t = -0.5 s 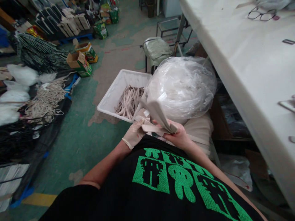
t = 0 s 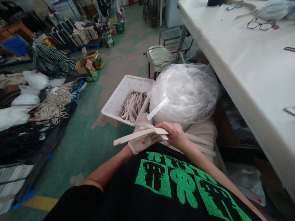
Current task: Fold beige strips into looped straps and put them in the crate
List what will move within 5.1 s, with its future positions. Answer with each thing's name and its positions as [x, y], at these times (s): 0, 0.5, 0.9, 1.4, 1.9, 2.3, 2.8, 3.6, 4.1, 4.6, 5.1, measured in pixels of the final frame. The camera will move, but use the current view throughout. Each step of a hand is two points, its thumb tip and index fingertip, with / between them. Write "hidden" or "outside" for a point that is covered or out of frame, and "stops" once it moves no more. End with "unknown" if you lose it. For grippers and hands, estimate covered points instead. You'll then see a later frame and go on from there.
bunch of beige strips: [154, 131] [182, 134] [179, 104] [179, 101] [201, 98] [206, 106] [146, 130] [168, 113] [162, 115] [171, 121] [171, 122]
beige strip: [147, 126] [146, 139] [146, 149] [146, 149] [154, 134] [148, 127] [134, 98] hidden hidden hidden hidden
clear plastic sleeve: [141, 125] [141, 135] [144, 149] [145, 149] [153, 136] [144, 128] [134, 98] hidden hidden hidden hidden
clear plastic sleeve: [158, 108] [158, 108] [158, 108] [158, 108] [158, 108] [158, 108] [158, 108] [161, 129] [107, 86] [145, 110] [142, 110]
left hand: [149, 125]/[154, 127] [122, 107]/[124, 106] [142, 113]/[145, 110] [160, 124]/[164, 122] unknown
right hand: [158, 132]/[155, 131] [171, 143]/[170, 145] [169, 115]/[163, 113] [170, 110]/[165, 109] [184, 106]/[179, 106] [191, 115]/[193, 119] [150, 132]/[144, 128] [159, 119]/[159, 122] [164, 120]/[157, 124] [164, 126]/[163, 129] [162, 128]/[163, 130]

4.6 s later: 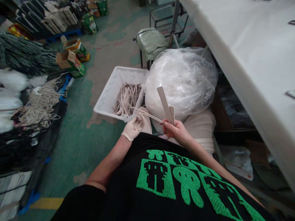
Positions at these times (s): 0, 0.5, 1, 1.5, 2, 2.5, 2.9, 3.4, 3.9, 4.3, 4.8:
bunch of beige strips: [169, 115] [170, 117] [167, 117] [163, 119] [154, 117] [160, 115] [159, 115] [155, 113] [157, 114] [160, 114] [164, 114]
beige strip: [148, 115] [148, 120] [148, 123] [148, 121] [144, 120] [145, 121] [145, 120] [142, 118] [146, 121] [149, 122] [151, 119]
clear plastic sleeve: [140, 106] [137, 106] [137, 103] [137, 105] [132, 116] [129, 116] [126, 115] [123, 116] [131, 120] [132, 122] [136, 115]
left hand: [136, 117]/[138, 114] [137, 117]/[137, 117] [135, 115]/[136, 115] [137, 114]/[136, 116] [142, 117]/[139, 118] [143, 118]/[141, 118] [143, 117]/[141, 118] [146, 117]/[145, 116] [150, 118]/[149, 118] [151, 118]/[150, 118] [148, 116]/[147, 116]
right hand: [162, 122]/[161, 125] [161, 125]/[162, 126] [158, 125]/[162, 129] [158, 125]/[162, 129] [156, 123]/[158, 124] [158, 120]/[159, 120] [157, 120]/[158, 119] [157, 119]/[159, 119] [159, 120]/[160, 120] [161, 120]/[162, 120] [163, 118]/[165, 121]

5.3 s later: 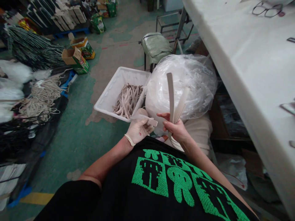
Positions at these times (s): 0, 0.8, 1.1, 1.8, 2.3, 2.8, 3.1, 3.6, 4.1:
bunch of beige strips: [174, 113] [190, 114] [184, 104] [187, 98] [190, 105] [210, 101] [155, 128] [166, 114] [188, 123]
beige strip: [151, 122] [149, 133] [148, 145] [154, 144] [159, 133] [143, 130] [125, 116] [137, 98] hidden
beige strip: hidden hidden hidden hidden hidden hidden hidden [149, 109] [179, 114]
clear plastic sleeve: [141, 118] [146, 131] [147, 144] [152, 145] [156, 137] [138, 131] [125, 116] [137, 98] hidden
left hand: [148, 118]/[149, 119] [126, 109]/[128, 105] [142, 113]/[144, 109] unknown
right hand: [162, 122]/[159, 117] [176, 125]/[175, 128] [170, 114]/[168, 116] [173, 106]/[172, 108] [178, 105]/[176, 109] [188, 109]/[189, 111] [155, 130]/[156, 133] [164, 116]/[155, 123] [186, 126]/[182, 133]

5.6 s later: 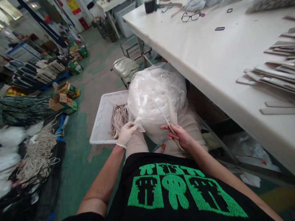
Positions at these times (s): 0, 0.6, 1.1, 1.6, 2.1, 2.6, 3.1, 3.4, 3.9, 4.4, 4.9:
bunch of beige strips: [172, 121] [151, 112] [157, 92] [148, 100] [156, 126] [161, 139] [161, 144] [162, 141] [159, 139] [158, 136] [165, 146]
beige strip: [161, 114] [135, 115] [138, 94] [132, 103] [140, 132] [144, 146] [145, 149] [145, 145] [144, 143] [143, 142] [144, 141]
clear plastic sleeve: [139, 123] [152, 135] [147, 137] [139, 139] [123, 130] [123, 129] [125, 133] [124, 139] [112, 156] [117, 144] [122, 132]
left hand: [139, 125]/[136, 127] [155, 140]/[155, 137] [147, 145]/[152, 141] [137, 151]/[141, 152] [107, 139]/[110, 136] [126, 136]/[127, 134] [128, 140]/[130, 138] [130, 144]/[132, 146] [78, 139]/[81, 135] unknown
right hand: [168, 124]/[165, 129] [145, 118]/[147, 121] [148, 100]/[151, 102] [142, 108]/[145, 110] [150, 135]/[153, 137] [154, 149]/[157, 151] [154, 152]/[157, 154] [154, 150]/[158, 152] [152, 147]/[156, 148] [152, 145]/[156, 149] [160, 150]/[161, 153]

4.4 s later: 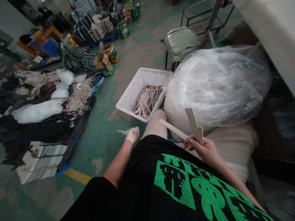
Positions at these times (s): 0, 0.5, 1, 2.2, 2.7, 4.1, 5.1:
bunch of beige strips: [198, 133] [204, 148] [196, 146] [196, 146] [193, 145] [195, 144] [186, 126]
beige strip: [175, 130] [177, 130] [177, 130] [177, 129] [176, 130] [177, 130] [168, 125]
clear plastic sleeve: [144, 119] [154, 111] [157, 110] [158, 108] [158, 108] [159, 110] [148, 115]
right hand: [186, 139]/[185, 143] [195, 148]/[193, 151] [195, 148]/[192, 147] [196, 146]/[193, 146] [195, 146]/[191, 145] [195, 146]/[193, 147] [177, 129]/[183, 139]

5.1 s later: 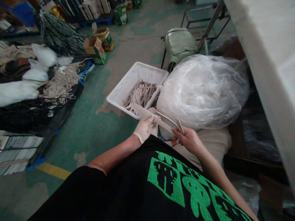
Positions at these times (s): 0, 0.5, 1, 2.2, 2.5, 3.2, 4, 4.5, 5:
bunch of beige strips: [178, 126] [174, 124] [182, 133] [178, 138] [209, 148] [226, 111] [253, 113] [238, 135] [178, 126]
beige strip: [161, 123] [162, 126] [168, 130] [167, 125] [168, 137] [178, 153] [194, 139] [163, 128] [151, 96]
clear plastic sleeve: [142, 111] [144, 117] [150, 114] [160, 116] [161, 128] [177, 152] [190, 142] [159, 127] [151, 96]
left hand: [155, 116]/[155, 115] [164, 120]/[164, 119] [162, 119]/[163, 117] [171, 131]/[174, 131] [149, 112]/[155, 113] [183, 132]/[183, 132] [187, 143]/[185, 145] [146, 108]/[145, 110] unknown
right hand: [169, 128]/[173, 137] [171, 129]/[173, 138] [173, 133]/[174, 142] [174, 139]/[171, 133] [193, 149]/[190, 150] [216, 114]/[200, 114] [227, 115]/[213, 116] [213, 132]/[211, 136] [172, 129]/[168, 128]

